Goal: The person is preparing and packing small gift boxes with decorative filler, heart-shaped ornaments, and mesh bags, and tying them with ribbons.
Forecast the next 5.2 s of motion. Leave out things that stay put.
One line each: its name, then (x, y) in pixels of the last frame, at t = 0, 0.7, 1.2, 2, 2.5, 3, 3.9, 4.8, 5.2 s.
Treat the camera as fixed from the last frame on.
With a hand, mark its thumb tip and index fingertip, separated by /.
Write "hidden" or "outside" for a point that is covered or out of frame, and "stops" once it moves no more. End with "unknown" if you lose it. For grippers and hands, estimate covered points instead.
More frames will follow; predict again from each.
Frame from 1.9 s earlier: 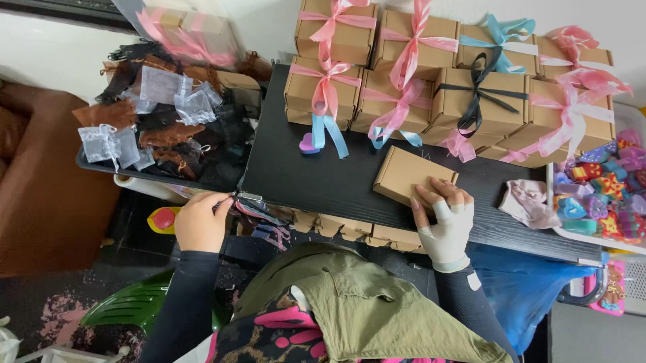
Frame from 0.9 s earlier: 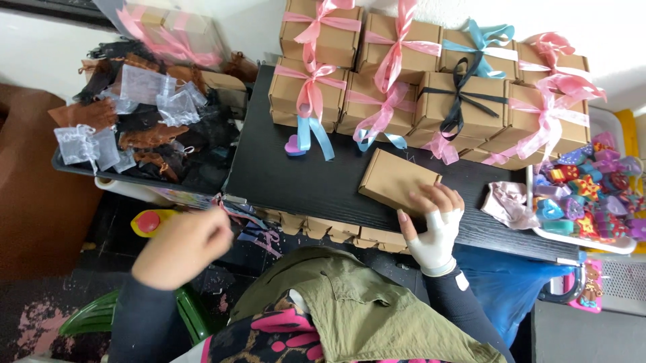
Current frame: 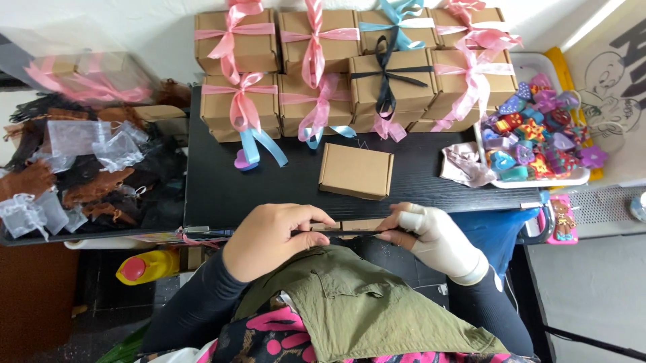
small closed cardboard box: (356, 171) (356, 171) (356, 171) (335, 187) (333, 210) (295, 189) (342, 192) stops
black ribbon: (355, 233) (360, 219) (322, 221) (354, 221) (373, 220) (376, 202) (401, 211) (404, 198) (410, 200)
left hand: (328, 243)/(328, 225) (302, 217)/(293, 208) (297, 211)/(308, 225) (318, 195)/(325, 188) (317, 196)/(334, 195) (274, 170)/(307, 171) (337, 176)/(315, 182) (365, 236)/(376, 159) (365, 231)/(384, 186)
right hand: (383, 239)/(384, 230) (425, 218)/(438, 215) (380, 187)/(397, 152) (352, 242)/(380, 178) (395, 195)/(393, 210) (428, 210)/(430, 221) (415, 193)/(428, 186) (459, 169)/(428, 170) (476, 177)/(463, 165)

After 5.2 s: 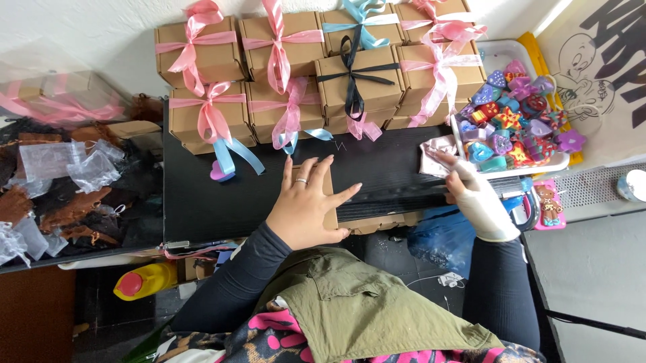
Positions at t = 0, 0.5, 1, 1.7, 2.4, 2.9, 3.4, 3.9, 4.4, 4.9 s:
small closed cardboard box: (317, 196) (326, 195) (328, 184) (338, 211) (345, 212) (349, 214) (352, 213) (363, 225) (423, 187) (392, 209)
black ribbon: (389, 199) (379, 203) (351, 209) (317, 216) (338, 213) (343, 212) (355, 214) (367, 227) (401, 200) (390, 214)
left hand: (345, 234)/(360, 187) (355, 231)/(353, 183) (350, 199)/(356, 179) (341, 189)/(335, 152) (333, 205)/(330, 174) (333, 206)/(336, 184) (317, 205)/(318, 176) (292, 239)/(301, 239) (337, 247)/(351, 251) (330, 246)/(344, 224)
right hand: (452, 171)/(440, 160) (414, 205)/(420, 149) (299, 270)/(279, 255) (345, 181)/(344, 159) (352, 202)/(366, 198) (365, 224)/(379, 233) (384, 218)/(384, 239) (401, 220)/(415, 244) (395, 200)/(388, 215) (413, 203)/(402, 214)

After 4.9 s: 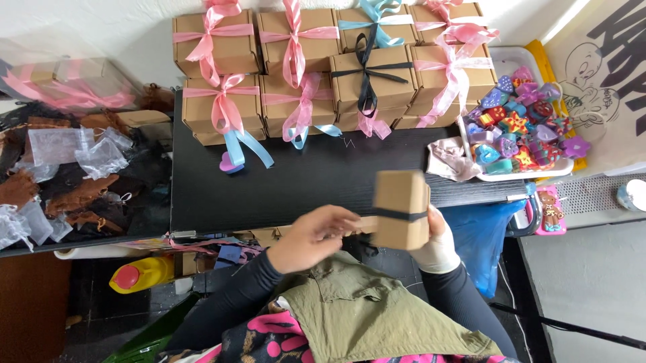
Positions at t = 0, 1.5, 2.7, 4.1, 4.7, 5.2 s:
small closed cardboard box: (401, 210) (348, 196) (345, 196) (349, 197) (353, 197) (354, 195)
black ribbon: (400, 214) (350, 194) stops
left hand: (339, 242)/(355, 221) (330, 199)/(305, 168) (305, 173)/(310, 152) (346, 203)/(332, 192) (342, 183)/(340, 179) (354, 199)/(346, 187)
right hand: (422, 204)/(411, 214) (380, 177)/(377, 193) (383, 174)/(370, 203) (380, 176)/(368, 198) (381, 181)/(364, 202) (375, 182)/(376, 205)

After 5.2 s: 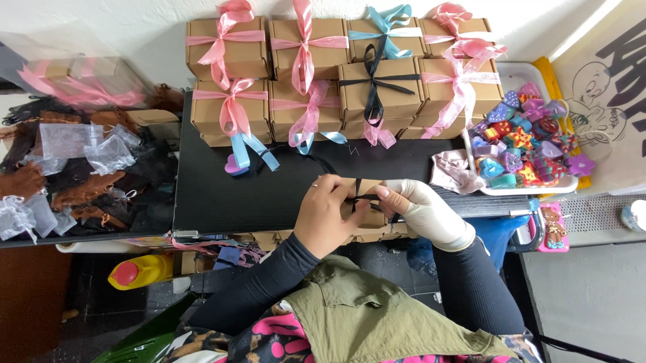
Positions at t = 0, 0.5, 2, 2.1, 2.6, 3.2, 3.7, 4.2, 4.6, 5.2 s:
black ribbon: (358, 200) (361, 192) (368, 197) (370, 197) (360, 196) (353, 195) (347, 196) (348, 198) (349, 200) (346, 204)
left hand: (359, 206)/(352, 194) (361, 198)/(352, 176) (378, 202)/(370, 170) (379, 207)/(372, 171) (349, 217)/(378, 169) (321, 211)/(318, 202) (293, 221)/(289, 193) (269, 232)/(272, 222) (309, 220)/(301, 199) (325, 205)/(313, 213)
right hand: (381, 189)/(381, 213) (390, 169)/(387, 166) (464, 304)/(463, 302) (451, 278)/(452, 277) (367, 233)/(383, 220) (375, 196)/(385, 182) (375, 191)/(385, 180) (378, 191)/(384, 181) (370, 196)/(378, 179) (367, 201)/(367, 187)

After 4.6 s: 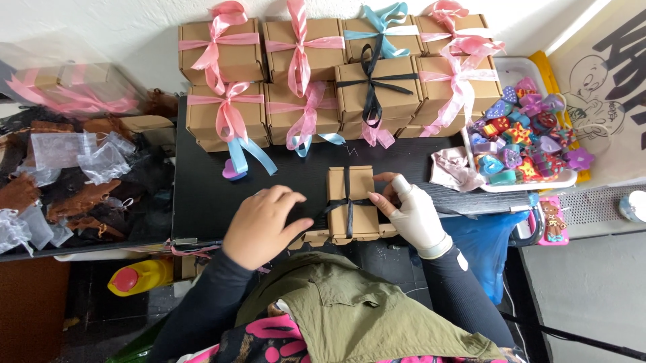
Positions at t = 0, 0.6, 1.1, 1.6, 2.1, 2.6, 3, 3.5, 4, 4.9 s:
black ribbon: (349, 202) (347, 205) (342, 205) (346, 206) (352, 202) (350, 207) (360, 205) (356, 201) (354, 214) (362, 212)
left hand: (310, 224)/(301, 203) (326, 207)/(314, 216) (319, 232)/(319, 237) (336, 216)/(348, 209) (354, 211)/(365, 200) (349, 208)/(333, 209) (352, 210)/(353, 192) (360, 206)/(354, 169) (353, 208)/(361, 207) (359, 218)/(354, 199)
right hand: (370, 197)/(378, 179) (368, 202)/(367, 188) (370, 216)/(345, 199) (375, 216)/(355, 205) (376, 216)/(360, 205) (370, 199)/(368, 190) (386, 195)/(394, 215) (348, 224)/(356, 222) (369, 214)/(371, 213) (368, 211)/(373, 211)

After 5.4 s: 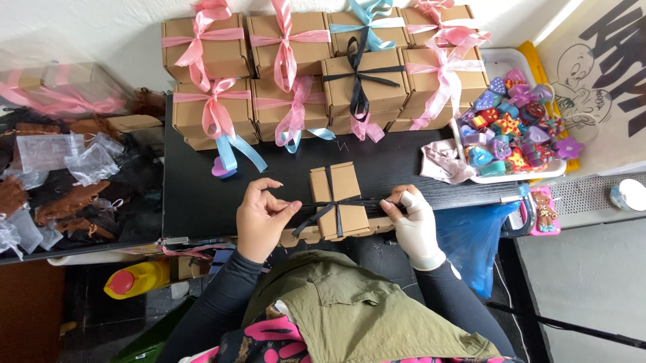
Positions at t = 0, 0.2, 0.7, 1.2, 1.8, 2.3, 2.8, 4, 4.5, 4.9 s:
small closed cardboard box: (338, 201) (336, 202) (338, 205) (341, 211) (272, 101) (289, 95) stops
black ribbon: (335, 203) (333, 204) (334, 207) (339, 213) (277, 96) (293, 87) stops
open empty cardboard box: hidden hidden hidden hidden hidden hidden hidden (369, 230) (416, 238) (366, 218)
left hand: (297, 204)/(280, 185) (299, 207)/(285, 189) (302, 209)/(292, 192) (336, 255)/(334, 184) (324, 118)/(255, 100) (322, 128)/(260, 101) (264, 210)/(258, 202) (257, 208)/(246, 195) (346, 251)/(324, 210) (320, 210)/(319, 194)
right hand: (382, 204)/(389, 205) (384, 204)/(383, 207) (389, 209)/(388, 213) (424, 199)/(406, 184) (411, 196)/(401, 190) (408, 197)/(400, 193) (375, 234)/(375, 232) (373, 251)/(378, 222) (459, 284)/(418, 229) (434, 260)/(398, 198)

